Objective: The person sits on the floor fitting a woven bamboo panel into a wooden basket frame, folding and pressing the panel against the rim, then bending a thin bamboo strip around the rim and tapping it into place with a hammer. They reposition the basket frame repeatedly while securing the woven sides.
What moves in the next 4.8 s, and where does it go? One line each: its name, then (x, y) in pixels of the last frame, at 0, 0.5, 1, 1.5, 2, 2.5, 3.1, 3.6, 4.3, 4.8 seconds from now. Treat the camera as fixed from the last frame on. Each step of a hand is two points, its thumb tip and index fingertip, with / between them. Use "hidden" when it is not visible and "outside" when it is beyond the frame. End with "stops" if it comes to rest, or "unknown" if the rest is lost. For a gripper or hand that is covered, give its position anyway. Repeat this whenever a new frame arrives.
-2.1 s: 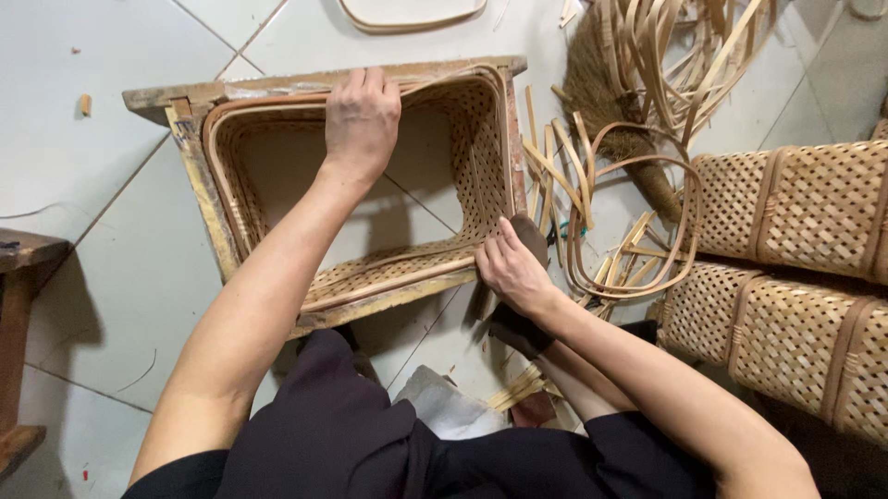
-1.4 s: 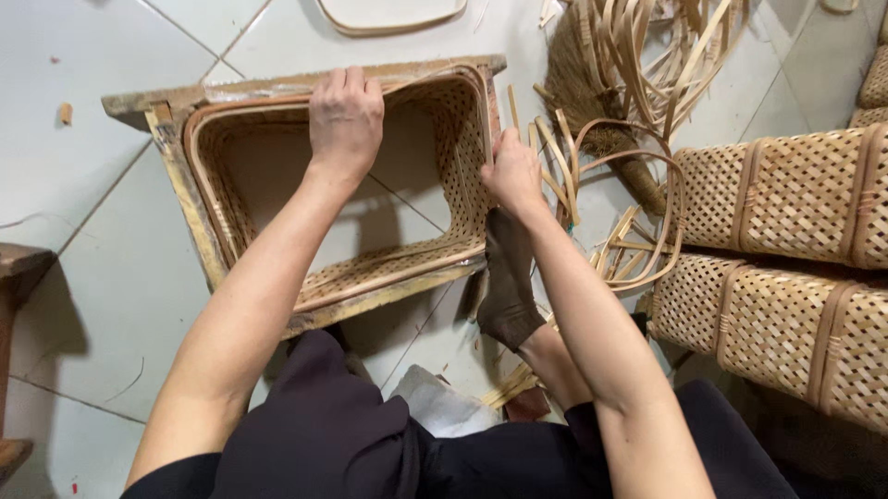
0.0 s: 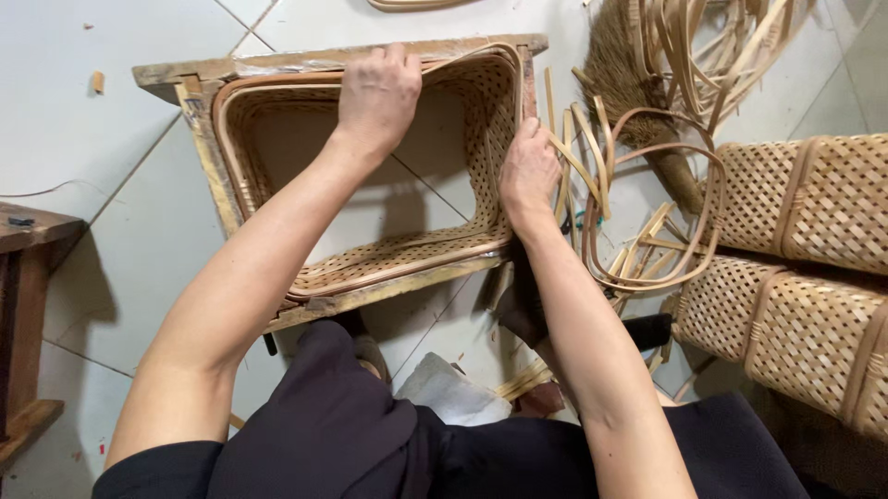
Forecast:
wooden frame with woven bamboo basket: (368, 177) (357, 178) (354, 175) (361, 173) (368, 180) (391, 155) (399, 158) (395, 163) (387, 151) (382, 154)
thin bamboo rim hoop: (369, 169) (362, 178) (360, 176) (366, 176) (374, 178) (395, 158) (401, 163) (396, 162) (392, 156) (385, 157)
left hand: (395, 66)/(398, 76) (404, 118)/(404, 127) (396, 139)/(397, 148) (403, 139)/(403, 141) (397, 121)/(394, 129) (231, 120)/(195, 99) (248, 134)/(198, 122) (250, 133)/(201, 119) (239, 59)/(237, 57) (227, 67)/(223, 46)
right hand: (529, 139)/(529, 136) (524, 140)/(527, 134) (518, 141)/(524, 135) (495, 86)/(532, 77) (501, 83)/(523, 74) (361, 107)/(380, 110) (367, 122)/(394, 133) (354, 100)/(381, 111) (527, 161)/(521, 134) (381, 101)/(383, 93)

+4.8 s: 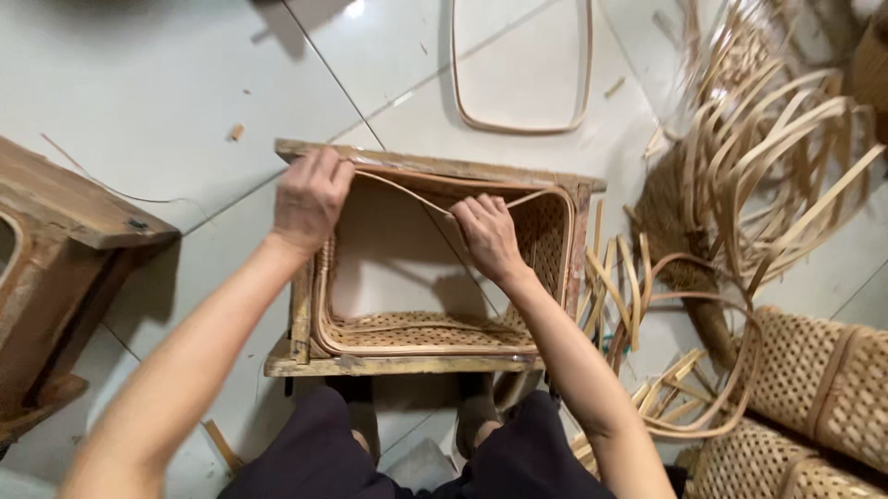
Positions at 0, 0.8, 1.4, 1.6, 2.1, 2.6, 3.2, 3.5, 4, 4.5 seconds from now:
wooden frame with woven bamboo basket: (441, 263) (436, 274) (394, 290) (393, 292) (395, 294) (427, 281) (446, 259) (451, 246) (451, 241) (407, 260)
thin bamboo rim hoop: (443, 266) (441, 272) (404, 286) (403, 287) (406, 286) (433, 274) (446, 255) (449, 243) (448, 241) (414, 261)
left hand: (344, 174)/(347, 160) (488, 229)/(467, 167) (485, 232)/(455, 176) (485, 230)/(452, 176) (484, 224)/(449, 180) (496, 221)/(461, 174) (493, 202)/(478, 154) (347, 315)/(337, 315) (338, 313)/(324, 316) (457, 353)/(453, 335)
right hand: (453, 219)/(456, 213) (401, 375)/(414, 360) (392, 391)/(398, 377) (389, 390)/(397, 376) (387, 376)/(398, 363) (398, 367)/(408, 351) (410, 350)/(416, 337) (440, 327)/(429, 316) (435, 324)/(420, 315) (546, 357)/(541, 350)

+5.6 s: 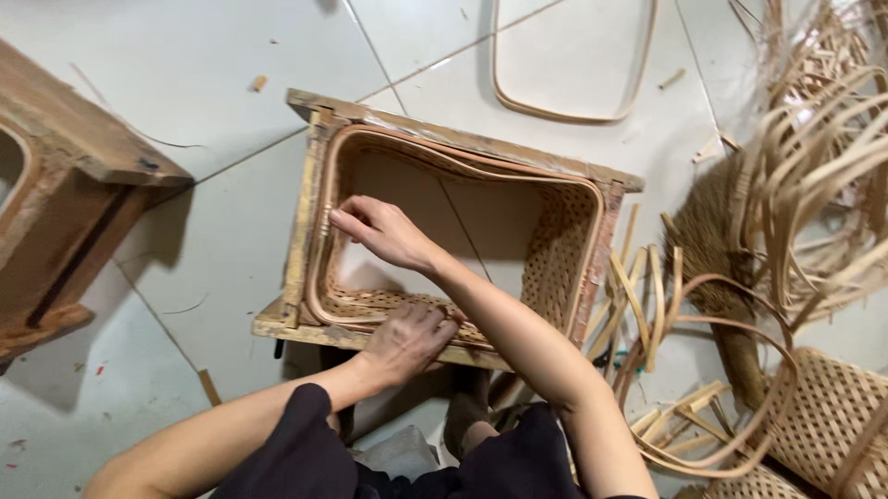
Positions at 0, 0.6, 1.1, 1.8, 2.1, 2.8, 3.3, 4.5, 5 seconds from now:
wooden frame with woven bamboo basket: (451, 236) (458, 241) (462, 241) (408, 164) (424, 175) (424, 233) (440, 251) (424, 262) (418, 257)
thin bamboo rim hoop: (452, 236) (461, 241) (464, 240) (413, 159) (421, 168) (426, 230) (442, 251) (429, 268) (423, 264)
wooden-handled knife: hidden hidden hidden (526, 369) (526, 369) (656, 293) (561, 157) (401, 54) (384, 46)
left hand: (440, 346)/(448, 320) (441, 364)/(455, 320) (442, 361)/(452, 322) (359, 274)/(395, 249) (366, 333)/(413, 273) (443, 396)/(437, 367) (326, 176)/(328, 144) (329, 190)/(322, 177) (318, 185)/(310, 173)
right hand: (338, 222)/(346, 225) (326, 216)/(350, 223) (325, 215)/(346, 224) (596, 301)/(590, 295) (546, 368)/(554, 358) (633, 297)/(639, 290) (475, 162)/(464, 157) (346, 161)/(368, 153) (344, 171)/(363, 159)

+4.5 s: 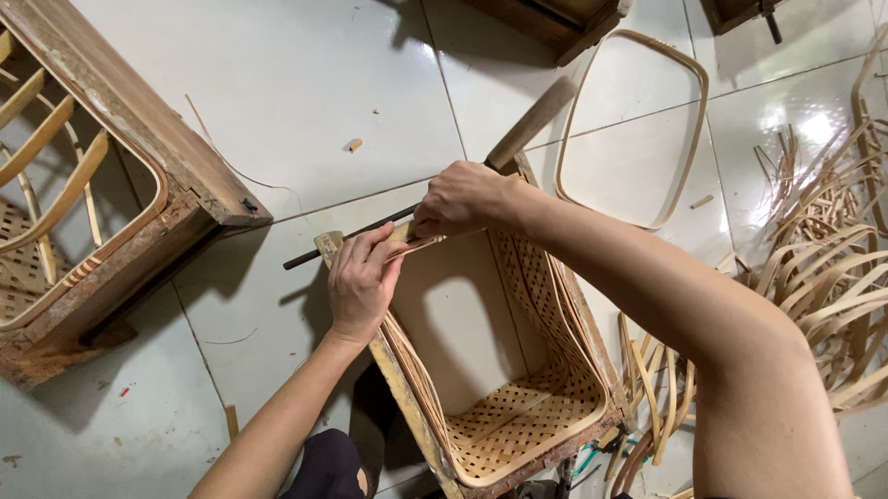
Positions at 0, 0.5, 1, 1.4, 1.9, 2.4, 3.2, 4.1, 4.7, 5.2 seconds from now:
wooden-handled knife: (495, 157) (482, 147) (539, 125) (593, 163) (577, 151) (606, 135) (586, 350) stops
left hand: (400, 256)/(399, 245) (397, 253)/(392, 242) (405, 259)/(399, 247) (417, 263)/(417, 231) (408, 266)/(421, 232) (395, 256)/(396, 234) (394, 241)/(386, 208) (396, 230)/(397, 207) (385, 382)/(447, 345) (443, 427)/(467, 378)
right hand: (417, 231)/(435, 225) (415, 240)/(430, 230) (451, 192)/(460, 178) (505, 197)/(510, 188) (484, 199)/(507, 193) (514, 171)/(523, 165) (450, 218)/(450, 219) (451, 221)/(447, 227) (489, 465)/(502, 439) outside

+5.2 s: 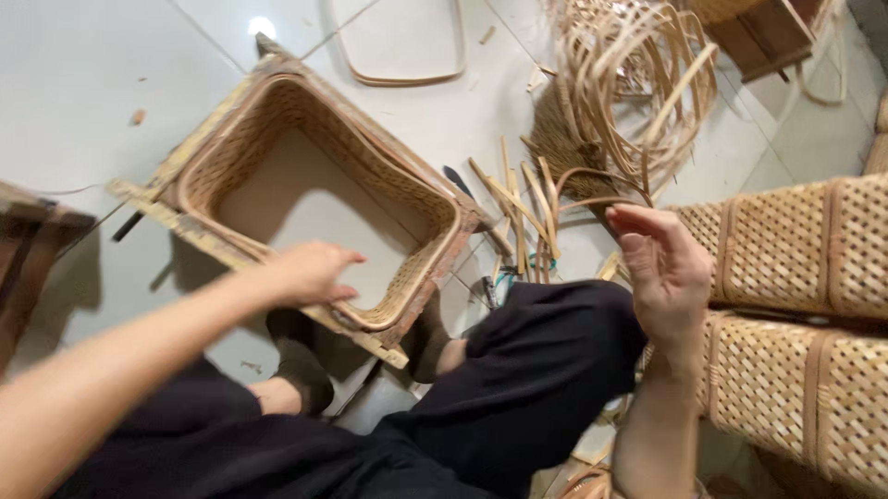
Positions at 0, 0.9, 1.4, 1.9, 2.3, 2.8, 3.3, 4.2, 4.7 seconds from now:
wooden frame with woven bamboo basket: (316, 205) (313, 204) (313, 204) (313, 204) (312, 197) (308, 203) (284, 198) stops
thin bamboo rim hoop: (318, 201) (313, 198) (313, 198) (313, 198) (317, 195) (310, 198) (286, 195) stops
flat bamboo brace strip: hidden hidden hidden hidden (278, 71) (262, 108) (312, 124) (324, 151) (324, 152)
left hand: (355, 298)/(360, 255) (467, 316)/(470, 269) unknown
right hand: (610, 240)/(607, 220) (511, 294)/(516, 283) (527, 231)/(532, 224) unknown

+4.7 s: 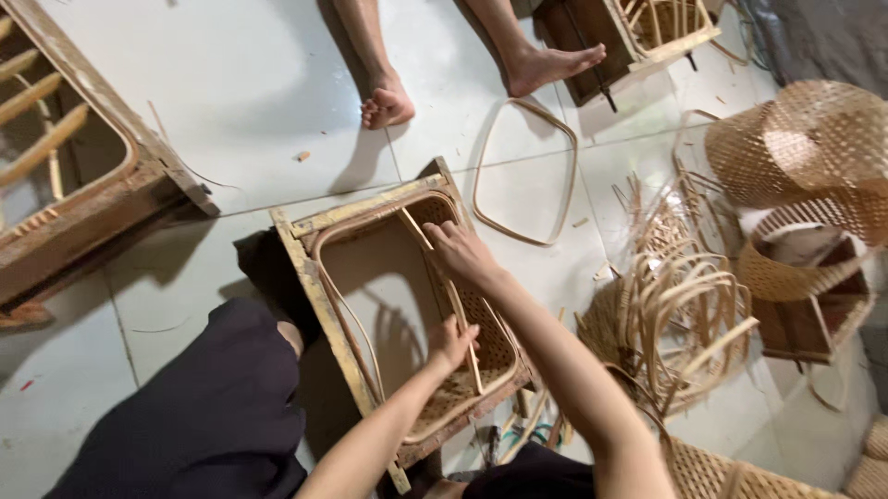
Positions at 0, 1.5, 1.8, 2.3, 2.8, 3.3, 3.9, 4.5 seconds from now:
wooden frame with woven bamboo basket: (409, 316) (393, 309) (400, 321) (412, 305) (414, 313) (412, 335) stops
thin bamboo rim hoop: (412, 316) (396, 308) (402, 319) (415, 303) (419, 311) (416, 331) stops
flat bamboo brace strip: hidden (539, 383) (540, 376) (549, 369) (625, 415) (523, 387) (465, 348) (459, 327)
left hand: (480, 325)/(473, 327) (389, 444)/(403, 418) (412, 433)/(420, 411) (437, 414)/(440, 394) (471, 396)/(470, 374) (514, 420)/(518, 377) (462, 412)/(468, 402) (463, 403)/(464, 383)
right hand: (433, 249)/(430, 224) (536, 411)/(539, 406) (528, 386)/(528, 385) (520, 409)/(520, 409) (675, 437)/(686, 424) (560, 294)/(558, 280) (470, 303)/(466, 291) (447, 280)/(456, 278)

